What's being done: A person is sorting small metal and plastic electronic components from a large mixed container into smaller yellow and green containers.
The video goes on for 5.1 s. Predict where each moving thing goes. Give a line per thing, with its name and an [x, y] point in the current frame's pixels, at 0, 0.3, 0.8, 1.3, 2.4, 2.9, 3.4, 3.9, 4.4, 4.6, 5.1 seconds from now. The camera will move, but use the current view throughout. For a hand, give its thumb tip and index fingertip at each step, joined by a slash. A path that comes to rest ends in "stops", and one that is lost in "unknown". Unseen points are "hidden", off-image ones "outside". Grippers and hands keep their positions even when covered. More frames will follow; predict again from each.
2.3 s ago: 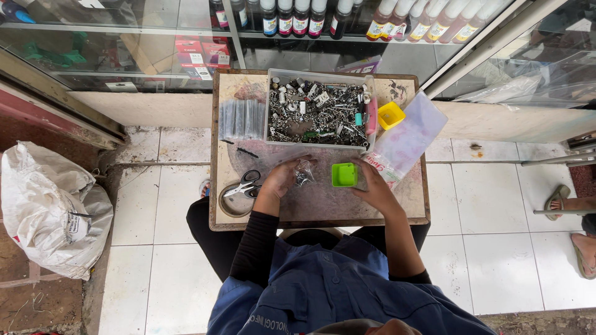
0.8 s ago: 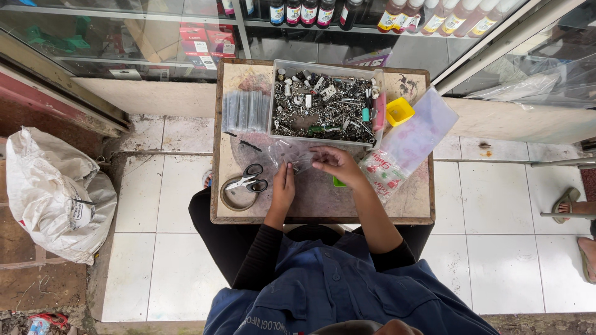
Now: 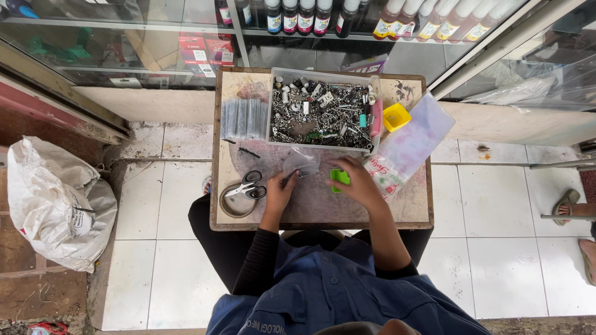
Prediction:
small green square container: [340, 180] [350, 180] [401, 144] stops
clear plastic bag of small metal parts: [300, 166] [302, 164] [302, 165] [312, 170] [320, 175] [317, 172] [318, 176] [314, 176] [316, 183] [317, 189] [318, 188]
left hand: [296, 173]/[295, 178] [296, 174]/[294, 182] [293, 171]/[293, 182] [297, 174]/[303, 166] [310, 182]/[310, 179] [313, 184]/[309, 178] [307, 182]/[306, 182] [300, 181]/[297, 177] [300, 183]/[299, 181] [296, 187]/[301, 182] [301, 195]/[309, 193]
right hand: [326, 180]/[328, 161] [341, 190]/[347, 161] [390, 156]/[411, 121] [322, 184]/[329, 157] [333, 160]/[326, 169] [321, 187]/[319, 178] [326, 181]/[325, 177] [324, 176]/[325, 174] [329, 187]/[325, 183] [333, 192]/[332, 193] [331, 193]/[321, 193]

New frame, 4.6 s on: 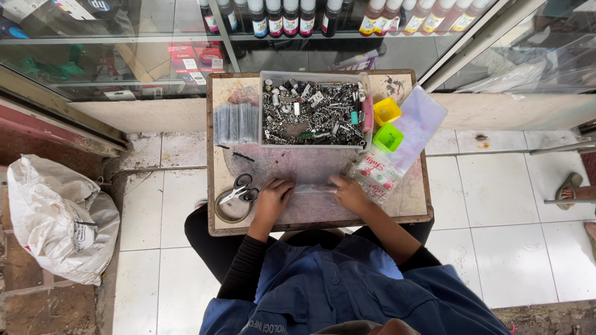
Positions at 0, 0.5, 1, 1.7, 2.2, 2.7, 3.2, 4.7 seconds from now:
clear plastic bag of small metal parts: [312, 189] [312, 188] [305, 189] [312, 193] [308, 190] [311, 188] [312, 157] [318, 194]
left hand: [290, 188]/[294, 183] [296, 196]/[303, 193] [300, 190]/[301, 182] [299, 194]/[299, 181] [306, 194]/[302, 185] [306, 193]/[304, 184] [295, 156]/[299, 155] [320, 190]/[315, 179]
right hand: [328, 191]/[327, 192] [326, 192]/[316, 193] [317, 198]/[305, 188] [331, 191]/[326, 189] [310, 192]/[312, 186] [316, 190]/[310, 172] [326, 154]/[324, 150] [332, 206]/[320, 209]

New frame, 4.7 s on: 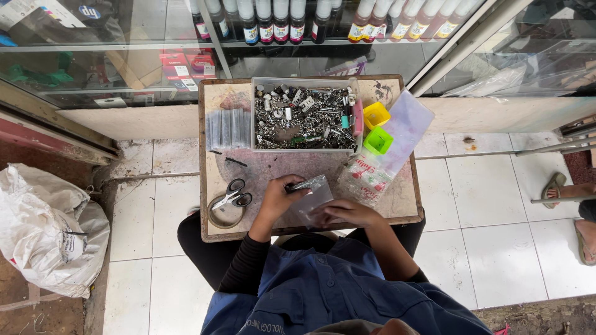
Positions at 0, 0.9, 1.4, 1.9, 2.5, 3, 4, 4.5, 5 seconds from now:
clear plastic bag of small metal parts: [310, 195] [299, 183] [299, 204] [298, 205] [300, 204] [301, 199] [298, 190] stops
left hand: [312, 192]/[307, 181] [300, 209]/[302, 202] [297, 216]/[296, 204] [296, 214]/[295, 205] [293, 206]/[290, 201] [286, 200]/[283, 197] [284, 192]/[282, 184] [290, 196]/[290, 191] [291, 190]/[285, 183]
right hand: [324, 207]/[312, 211] [312, 162]/[311, 152] [306, 211]/[303, 205] [303, 215]/[304, 206] [306, 208]/[308, 201] [314, 197]/[316, 194] [311, 187]/[311, 182] [309, 193]/[308, 189] [311, 183]/[310, 181]

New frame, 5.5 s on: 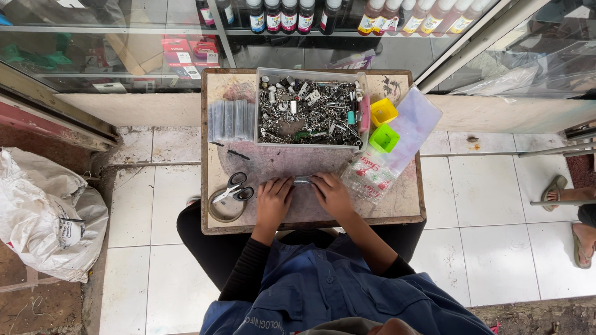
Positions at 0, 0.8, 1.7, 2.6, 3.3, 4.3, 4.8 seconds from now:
left hand: [293, 185]/[294, 178] [291, 180]/[285, 176] [291, 175]/[292, 170] [296, 182]/[293, 174] [294, 187]/[292, 177] [240, 211]/[230, 206] [238, 209]/[234, 208]
right hand: [313, 184]/[310, 179] [313, 177]/[311, 175] [310, 174]/[307, 171] [308, 179]/[304, 175] [320, 177]/[323, 169] [246, 183]/[230, 176] [251, 190]/[237, 182]

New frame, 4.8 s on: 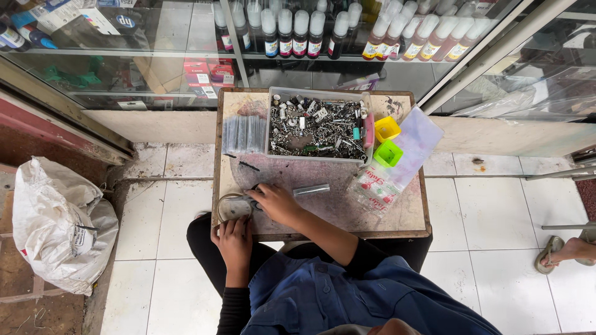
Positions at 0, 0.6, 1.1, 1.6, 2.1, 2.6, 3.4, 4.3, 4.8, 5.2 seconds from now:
black-handled scissors: [254, 200] [334, 176] [332, 188] [338, 173] [339, 173] [339, 187] [328, 193] [328, 206] [351, 186] [338, 206]
roll of clear tape: [235, 208] [291, 174] [305, 182] [305, 181] [310, 177] [308, 185] [292, 176] [310, 184] [321, 190] [319, 182]
left hand: [249, 219]/[245, 218] [285, 193]/[286, 190] [294, 193]/[296, 188] [281, 177]/[291, 175] [311, 196]/[285, 162] [305, 198]/[293, 164] [301, 194]/[300, 190] [314, 205]/[313, 194] [318, 213]/[322, 208] [311, 192]/[314, 183]
right hand: [262, 201]/[249, 193] [328, 189]/[322, 164] [314, 185]/[324, 171] [324, 182]/[325, 166] [326, 173]/[328, 160] [319, 194]/[331, 164] [319, 192]/[324, 176] [317, 208]/[319, 199] [332, 193]/[339, 177] [319, 205]/[330, 196]

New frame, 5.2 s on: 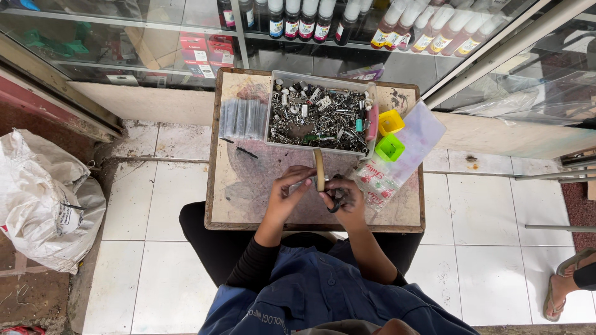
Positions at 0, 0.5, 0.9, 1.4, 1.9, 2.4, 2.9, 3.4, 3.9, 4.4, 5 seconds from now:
black-handled scissors: [337, 196] [366, 158] [364, 147] [358, 164] [361, 202] [348, 207] [367, 184] [372, 189] [352, 200] [366, 190] [364, 196]
roll of clear tape: [319, 170] [325, 151] [331, 167] [334, 186] [329, 203] [325, 204] [325, 202] [334, 202] [330, 201] [327, 195] [330, 194]
left hand: [311, 180]/[314, 172] [319, 176]/[317, 170] [317, 190]/[318, 184] [314, 202]/[316, 205] [313, 214]/[309, 218] [319, 216]/[315, 216] [307, 218]/[306, 219] [314, 214]/[315, 220] [322, 209]/[324, 210] [319, 208]/[326, 210] [323, 207]/[318, 213]
right hand: [318, 194]/[330, 185] [345, 157]/[357, 147] [341, 156]/[358, 142] [359, 178]/[357, 156] [343, 212]/[350, 201] [334, 214]/[331, 201] [348, 202]/[357, 182] [352, 207]/[365, 191] [336, 208]/[338, 200] [346, 204]/[355, 185] [343, 204]/[349, 190]

